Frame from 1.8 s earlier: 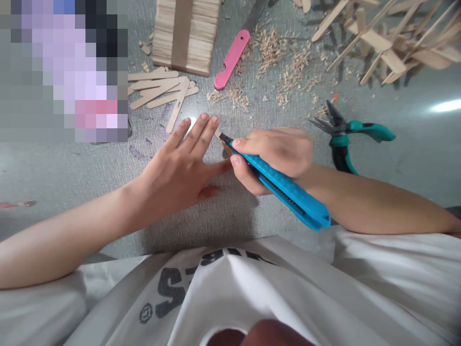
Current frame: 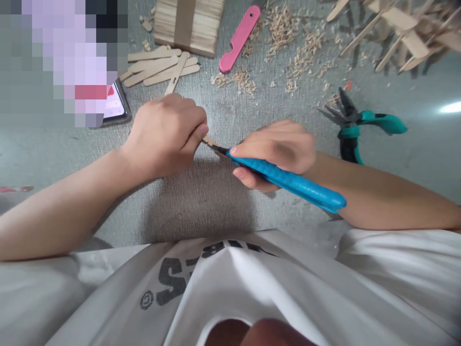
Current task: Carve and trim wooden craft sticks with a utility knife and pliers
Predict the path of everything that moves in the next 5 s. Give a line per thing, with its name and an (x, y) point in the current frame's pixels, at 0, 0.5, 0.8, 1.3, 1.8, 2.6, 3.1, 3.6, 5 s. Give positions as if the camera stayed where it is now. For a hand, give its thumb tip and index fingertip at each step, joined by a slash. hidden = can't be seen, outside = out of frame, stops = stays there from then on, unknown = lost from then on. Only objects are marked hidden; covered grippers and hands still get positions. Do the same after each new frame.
left hand: (201, 125)/(196, 134) (205, 130)/(192, 141) (204, 130)/(192, 140) (205, 131)/(191, 141) (205, 129)/(188, 139) (203, 128)/(187, 142) stops

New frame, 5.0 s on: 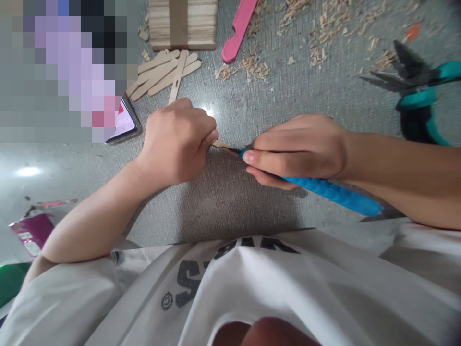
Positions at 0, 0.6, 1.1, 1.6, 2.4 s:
blue utility knife: (304, 183) (297, 190) (298, 193) (300, 186) (304, 173)

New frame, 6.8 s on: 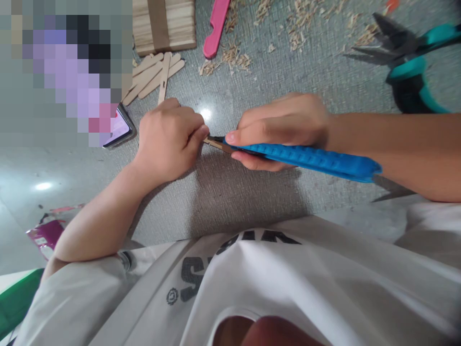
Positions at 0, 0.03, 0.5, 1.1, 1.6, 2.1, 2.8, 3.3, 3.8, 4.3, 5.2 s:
blue utility knife: hidden hidden (301, 160) (329, 124) (252, 133) (218, 123) (222, 126) stops
wooden craft stick: (212, 143) (212, 143) (213, 143) (213, 129) (198, 85) (197, 78) (192, 77) (161, 66) (206, 77) (206, 74) (216, 84)
teal-handled pliers: (411, 58) (411, 58) (411, 58) (411, 58) (411, 58) (411, 58) (400, 60) (245, 89) (254, 106) (257, 111) (253, 119)
left hand: (206, 130)/(192, 143) (206, 130)/(193, 143) (206, 129)/(190, 144) (203, 114)/(184, 138) (173, 94)/(182, 124) (183, 106)/(189, 120) (191, 107)/(189, 120) (155, 103)/(177, 120) (187, 115)/(198, 130) (188, 116)/(199, 132) (203, 124)/(196, 139)

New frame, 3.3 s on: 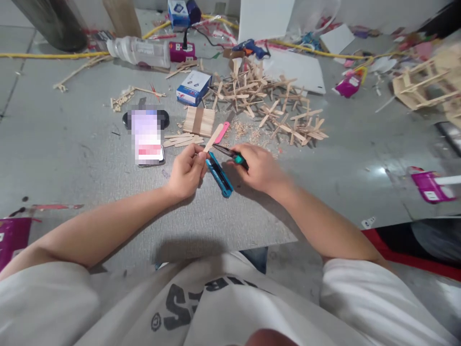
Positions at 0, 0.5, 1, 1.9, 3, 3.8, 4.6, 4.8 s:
wooden craft stick: (212, 139) (226, 148) (226, 147) (228, 151) (224, 148) stops
teal-handled pliers: (237, 158) (241, 164) (242, 166) (240, 169) (243, 169) stops
left hand: (210, 149)/(204, 160) (215, 158)/(216, 166) (218, 158)/(215, 167) (222, 163)/(210, 172) (219, 160)/(210, 169) (216, 161)/(213, 169) (218, 162)/(213, 171) (217, 161)/(209, 175)
right hand: (227, 163)/(226, 154) (232, 173)/(227, 161) (232, 176)/(226, 163) (231, 179)/(223, 165) (232, 177)/(224, 168) (232, 178)/(225, 166) (231, 179)/(227, 170) (231, 178)/(227, 172)

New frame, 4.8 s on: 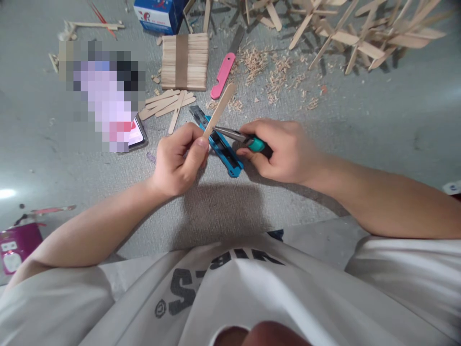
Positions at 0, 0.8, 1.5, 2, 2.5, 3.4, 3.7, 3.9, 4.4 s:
blue utility knife: (220, 145) (220, 145) (220, 145) (220, 145) (220, 145) (217, 142) (223, 140) (254, 112) (254, 153)
wooden craft stick: (218, 112) (218, 109) (213, 107) (222, 123) (211, 123) (199, 111) (181, 118) (179, 118) (219, 136)
teal-handled pliers: (254, 143) (253, 141) (253, 142) (254, 150) (254, 146) (259, 128) stops
left hand: (208, 135)/(202, 157) (205, 132)/(213, 144) (204, 132)/(216, 140) (210, 144)/(218, 146) (204, 149)/(212, 143) (195, 132)/(197, 149) (177, 145)/(194, 155) (183, 145)/(197, 158) (208, 157)/(205, 170)
right hand: (236, 152)/(231, 143) (237, 151)/(232, 141) (238, 152)/(232, 141) (245, 153)/(228, 136) (245, 149)/(230, 130) (210, 162)/(216, 141) (230, 155)/(220, 121) (250, 137)/(254, 118) (242, 175)/(236, 147)

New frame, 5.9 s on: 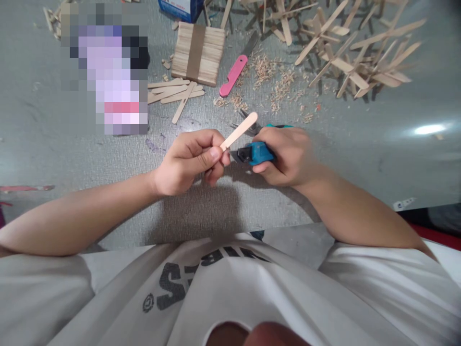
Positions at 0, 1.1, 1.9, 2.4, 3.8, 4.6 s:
blue utility knife: (256, 154) (264, 153) (264, 185) (247, 187) (255, 169) (255, 166)
wooden craft stick: (237, 134) (242, 136) (231, 148) (229, 128) (243, 161) (243, 156)
left hand: (237, 150)/(221, 165) (239, 145)/(227, 149) (238, 153)/(230, 143) (239, 154)/(219, 150) (251, 165)/(229, 168) (249, 162)/(227, 167)
right hand: (251, 169)/(244, 153) (245, 180)/(251, 145) (237, 163)/(245, 167) (230, 173)/(236, 170) (238, 185)/(241, 160) (238, 183)/(238, 157)

